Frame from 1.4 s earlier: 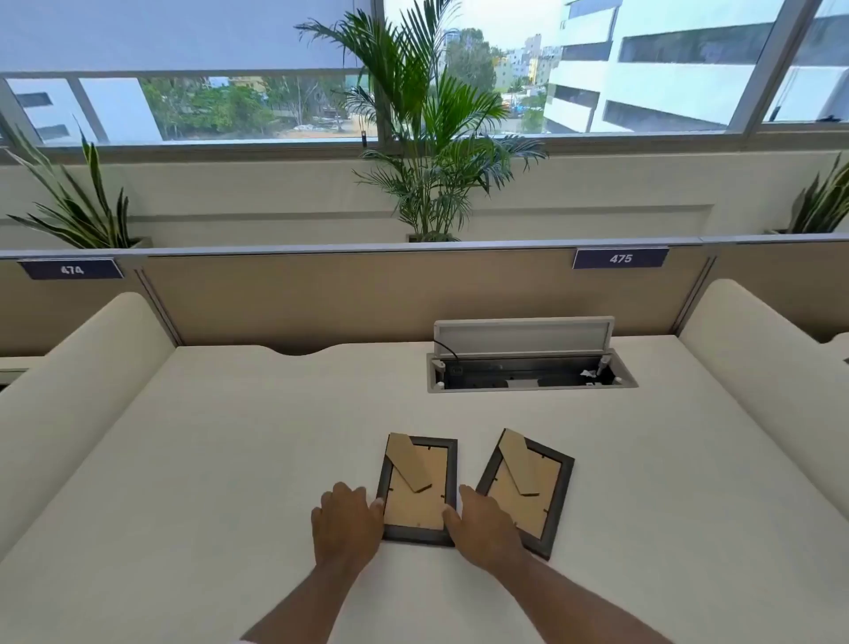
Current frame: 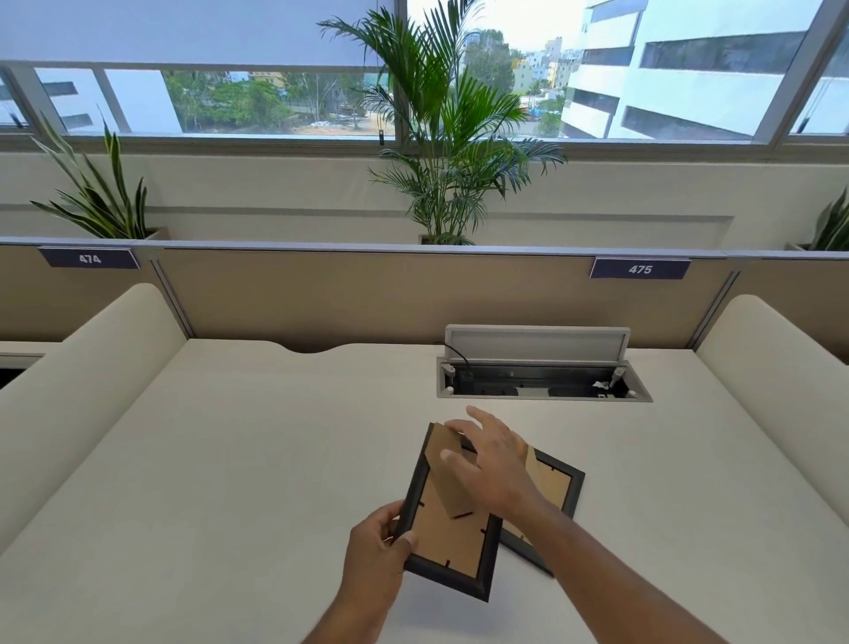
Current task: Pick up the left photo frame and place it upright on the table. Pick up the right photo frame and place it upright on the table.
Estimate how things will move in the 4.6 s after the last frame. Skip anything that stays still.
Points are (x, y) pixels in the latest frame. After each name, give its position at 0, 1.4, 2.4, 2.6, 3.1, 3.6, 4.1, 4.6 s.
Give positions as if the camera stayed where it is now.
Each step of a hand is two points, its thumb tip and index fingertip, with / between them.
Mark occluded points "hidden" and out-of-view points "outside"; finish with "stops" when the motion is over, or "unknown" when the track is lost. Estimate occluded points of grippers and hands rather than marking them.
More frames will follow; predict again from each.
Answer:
brown photo frame: (448, 513) (436, 458) (391, 448) (379, 440) stops
left hand: (414, 532)/(414, 505) (367, 469)/(387, 444) (352, 476)/(360, 459) (343, 469)/(352, 451) (340, 464)/(346, 450) (335, 471)/(322, 457) (440, 494)/(435, 484) (495, 501)/(496, 504)
right hand: (445, 449)/(445, 423) (482, 441)/(472, 451) (432, 484)/(414, 440) (414, 478)/(402, 428) (404, 481)/(404, 434) (410, 470)/(433, 440) (523, 470)/(534, 456) (565, 526)/(567, 530)

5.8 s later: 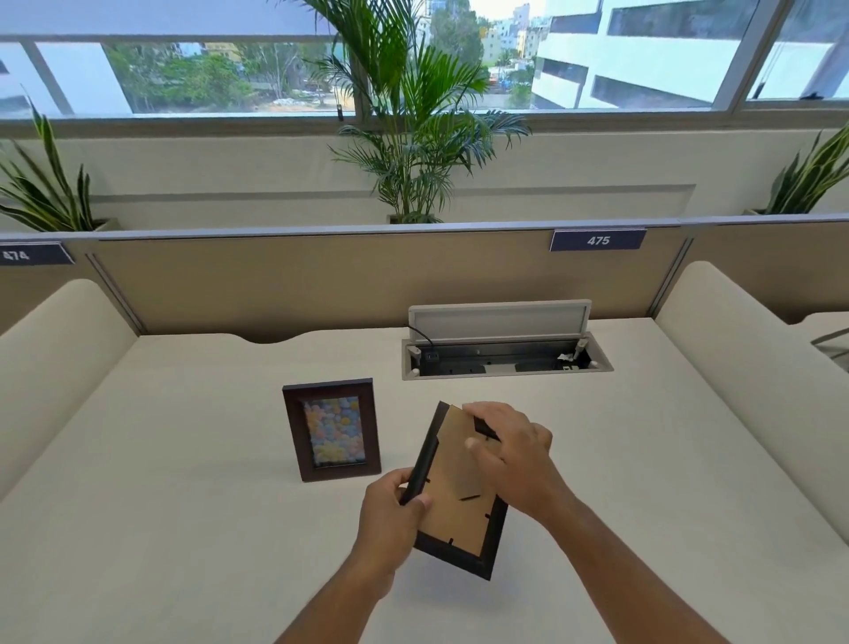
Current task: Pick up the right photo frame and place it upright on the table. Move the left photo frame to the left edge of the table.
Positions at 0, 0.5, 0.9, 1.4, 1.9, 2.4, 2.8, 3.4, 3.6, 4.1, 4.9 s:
black photo frame: (458, 490) (454, 474) (469, 450) (489, 464) (482, 451) (463, 436) (451, 418) (448, 419) (449, 420) (454, 412) (454, 412)
left hand: (424, 487)/(425, 468) (415, 479)/(418, 461) (419, 462)/(429, 443) (422, 457)/(441, 436) (418, 452)/(415, 428) (421, 464)/(427, 444) (410, 441)/(418, 422) (407, 441)/(410, 423) (409, 441)/(410, 426) (406, 488)/(389, 461) (299, 491)/(278, 469)
right hand: (471, 435)/(464, 407) (494, 416)/(497, 387) (537, 415)/(500, 454) (516, 460)/(500, 469) (521, 456)/(510, 452) (501, 454)/(494, 431) (481, 446)/(478, 402) (474, 447)/(477, 406) (473, 450)/(480, 409) (475, 482)/(498, 458) (371, 499)/(397, 458)

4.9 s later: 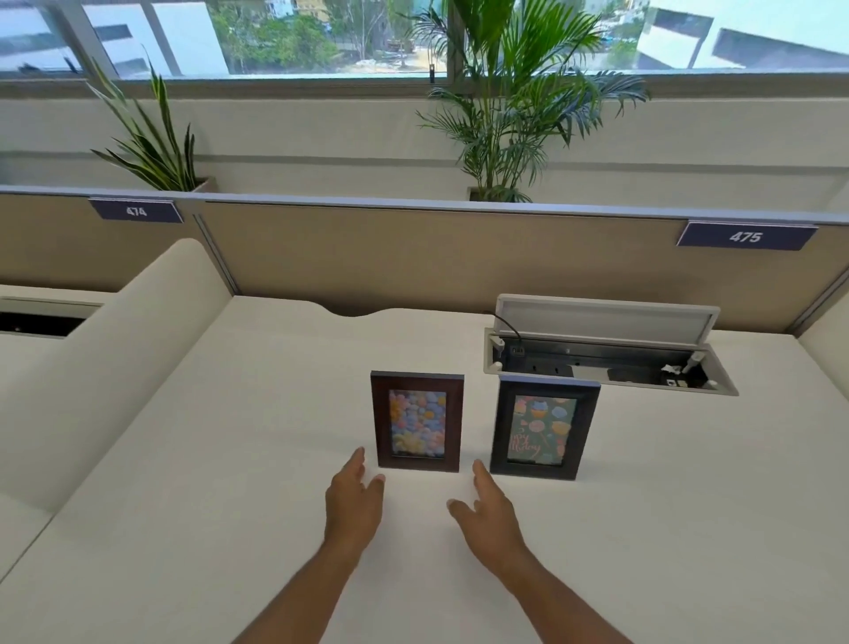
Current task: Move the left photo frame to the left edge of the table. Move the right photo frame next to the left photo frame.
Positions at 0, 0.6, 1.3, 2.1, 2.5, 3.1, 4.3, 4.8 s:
brown photo frame: (418, 422) (406, 416) (294, 352) (277, 334) stops
left hand: (377, 478)/(357, 451) (372, 481)/(371, 431) (282, 411)/(274, 375) (267, 388)/(257, 358) (268, 389)/(252, 362) (293, 429)/(266, 407) (473, 483)/(458, 443) (502, 489)/(492, 438)
right hand: (451, 502)/(478, 460) (426, 476)/(445, 429) (319, 396)/(327, 361) (302, 378)/(312, 344) (303, 380)/(324, 345) (338, 424)/(366, 385) (568, 498)/(589, 468) (558, 487)/(574, 451)

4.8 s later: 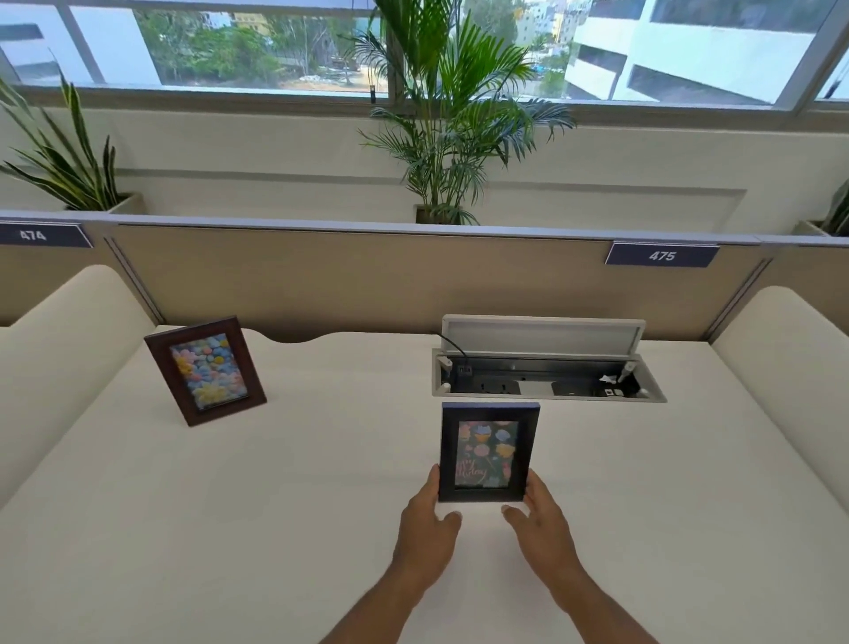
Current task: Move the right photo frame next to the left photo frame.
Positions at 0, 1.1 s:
black photo frame: (487, 453) (319, 349)
left hand: (453, 519)/(441, 465) (304, 402)/(290, 367)
right hand: (508, 510)/(521, 471) (338, 387)/(339, 356)

